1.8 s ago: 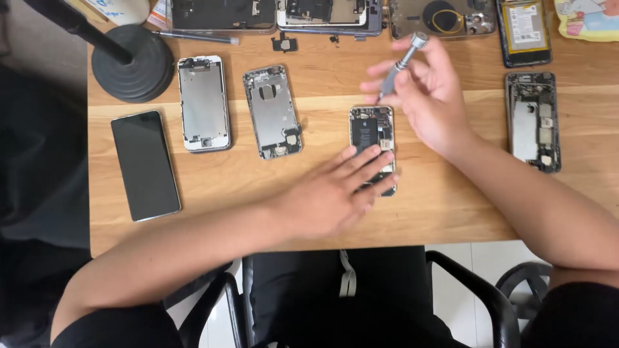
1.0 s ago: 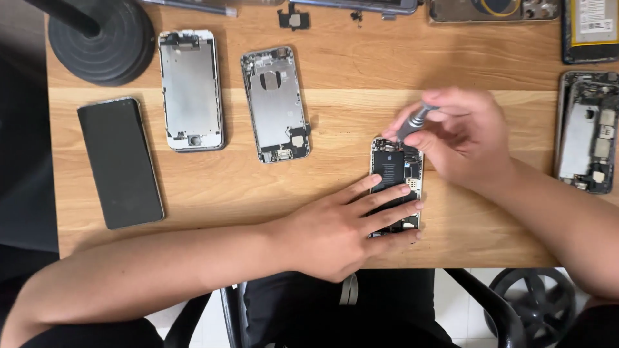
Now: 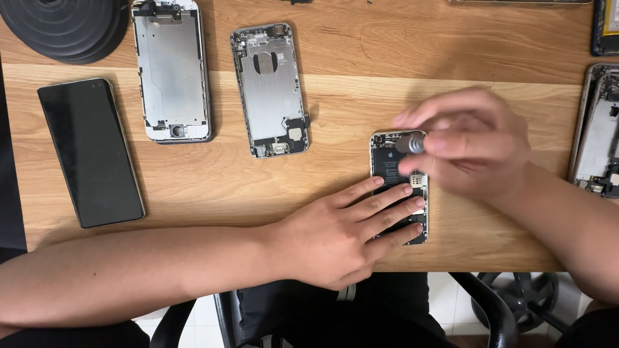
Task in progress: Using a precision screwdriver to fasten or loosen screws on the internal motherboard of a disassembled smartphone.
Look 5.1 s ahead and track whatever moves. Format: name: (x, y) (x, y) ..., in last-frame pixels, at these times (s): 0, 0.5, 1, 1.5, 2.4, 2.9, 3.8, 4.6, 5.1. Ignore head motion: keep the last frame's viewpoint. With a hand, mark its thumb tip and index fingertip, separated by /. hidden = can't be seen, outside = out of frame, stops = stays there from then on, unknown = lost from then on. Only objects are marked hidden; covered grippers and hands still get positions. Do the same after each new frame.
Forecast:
gray precision screwdriver: (416, 144) (426, 144) (423, 134) (428, 122) (441, 112) (445, 135) (416, 119) (414, 129) (413, 130)
left hand: (374, 267)/(419, 230) (395, 204)/(373, 142) (396, 209)/(386, 125) (395, 211)/(389, 121) (394, 213)/(385, 123) (397, 182)/(395, 172) (394, 217)/(370, 126) stops
right hand: (398, 165)/(429, 145) (406, 182)/(441, 135) (430, 134)/(441, 118) (406, 139)/(456, 99) (416, 136)/(473, 78) (420, 166)/(485, 101) (398, 137)/(435, 98) (391, 145)/(429, 114) (388, 147)/(429, 117)

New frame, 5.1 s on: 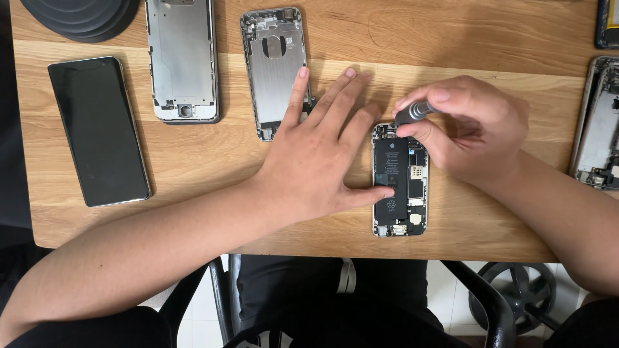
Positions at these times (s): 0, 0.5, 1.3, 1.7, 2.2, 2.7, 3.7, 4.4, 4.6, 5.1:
gray precision screwdriver: (418, 110) (422, 112) (415, 104) (421, 112) (428, 109) (417, 109) (417, 129) (415, 123) (414, 120) (411, 116)
left hand: (393, 196)/(371, 110) (397, 197)/(375, 105) (395, 197)/(377, 101) (396, 195)/(376, 102) (395, 193)/(375, 106) (394, 193)/(373, 109) (397, 192)/(378, 100) (396, 194)/(375, 105) (397, 196)/(381, 97) (397, 196)/(377, 102)
right hand: (393, 129)/(435, 95) (404, 147)/(443, 100) (393, 128)/(437, 90) (402, 135)/(443, 99) (432, 116)/(453, 93) (404, 137)/(435, 82) (394, 167)/(432, 125) (399, 141)/(434, 113) (408, 157)/(427, 108) (427, 105)/(431, 102)

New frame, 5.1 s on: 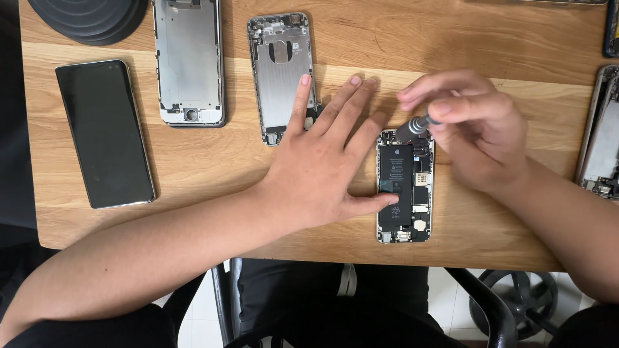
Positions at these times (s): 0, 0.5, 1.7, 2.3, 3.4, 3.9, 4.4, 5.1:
gray precision screwdriver: (417, 126) (440, 117) (427, 107) (410, 122) (422, 113) (413, 106) (439, 119) (437, 95)
left hand: (401, 204)/(383, 110) (407, 177)/(389, 139) (402, 202)/(369, 126) (399, 206)/(367, 124) (401, 205)/(376, 116) (399, 206)/(379, 113) (400, 158)/(388, 141) (405, 178)/(392, 166)
right hand: (433, 114)/(438, 112) (415, 155)/(472, 88) (407, 129)/(447, 87) (388, 140)/(426, 113) (403, 144)/(457, 95) (406, 141)/(434, 84) (473, 95)/(420, 124) (412, 121)/(472, 60)

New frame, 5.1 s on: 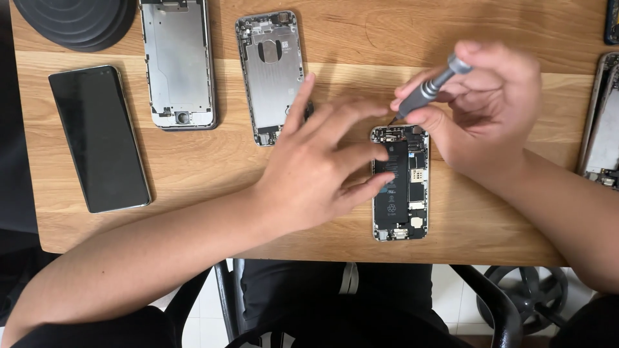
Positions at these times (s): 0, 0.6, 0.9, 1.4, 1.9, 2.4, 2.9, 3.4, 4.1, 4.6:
gray precision screwdriver: (427, 90) (397, 122) (405, 126) (405, 111) (416, 106) (418, 120) (429, 90) (468, 99) (460, 128) (462, 120)
left hand: (398, 175)/(386, 163) (390, 194)/(357, 125) (389, 193)/(359, 121) (388, 194)/(357, 122) (387, 194)/(357, 123) (386, 194)/(356, 122) (389, 191)/(367, 124) (391, 190)/(395, 122) (390, 195)/(393, 127) (392, 193)/(394, 128)
right hand: (404, 117)/(461, 53) (375, 145)/(406, 112) (406, 137)/(417, 121) (390, 127)/(421, 90) (400, 119)/(439, 88) (393, 149)/(454, 109) (413, 120)/(463, 66) (443, 121)/(505, 74) (453, 126)/(484, 123) (454, 137)/(496, 109)

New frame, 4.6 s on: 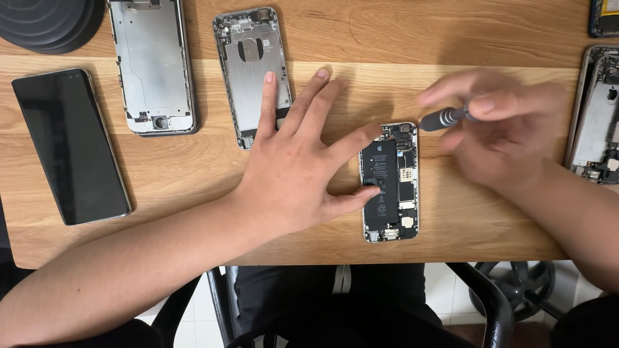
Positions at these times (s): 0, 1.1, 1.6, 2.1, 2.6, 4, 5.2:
gray precision screwdriver: (448, 117) (451, 111) (446, 110) (450, 105) (467, 83) (456, 103) (454, 133)
left hand: (380, 194)/(380, 127) (380, 193)/(380, 125) (379, 194)/(381, 124) (378, 195)/(378, 122) (377, 195)/(378, 125) (386, 167)/(380, 157) (388, 229)/(387, 123)
right hand: (441, 135)/(482, 106) (429, 129)/(493, 94) (444, 142)/(473, 93) (453, 112)/(485, 83) (445, 104)/(512, 46) (429, 131)/(505, 59) (459, 153)/(481, 127)

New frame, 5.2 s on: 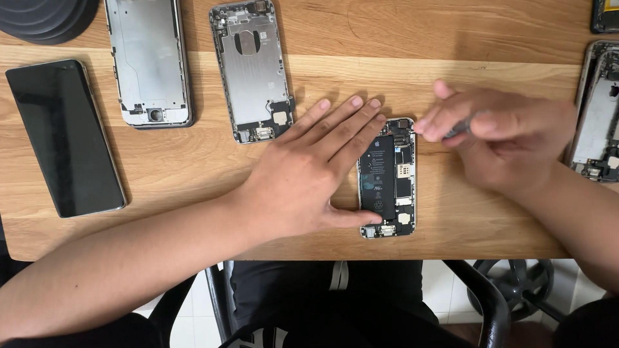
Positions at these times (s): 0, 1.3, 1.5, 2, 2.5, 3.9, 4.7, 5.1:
gray precision screwdriver: (453, 130) (450, 101) (452, 109) (448, 125) (465, 91) (427, 174) (423, 165) (426, 176)
opened smartphone with black battery and motherboard: (387, 178) (387, 179) (387, 181) (387, 181) (387, 181) (378, 168) stops
left hand: (385, 225)/(385, 119) (384, 222)/(380, 117) (394, 203)/(391, 132) (387, 170)/(379, 162) (401, 211)/(400, 133) (375, 241)/(383, 120) stops
right hand: (458, 150)/(480, 123) (427, 127)/(484, 74) (424, 130)/(496, 76) (418, 154)/(494, 94) (432, 123)/(511, 52) (436, 188)/(422, 165) (411, 175)/(427, 166) (416, 206)/(434, 183)

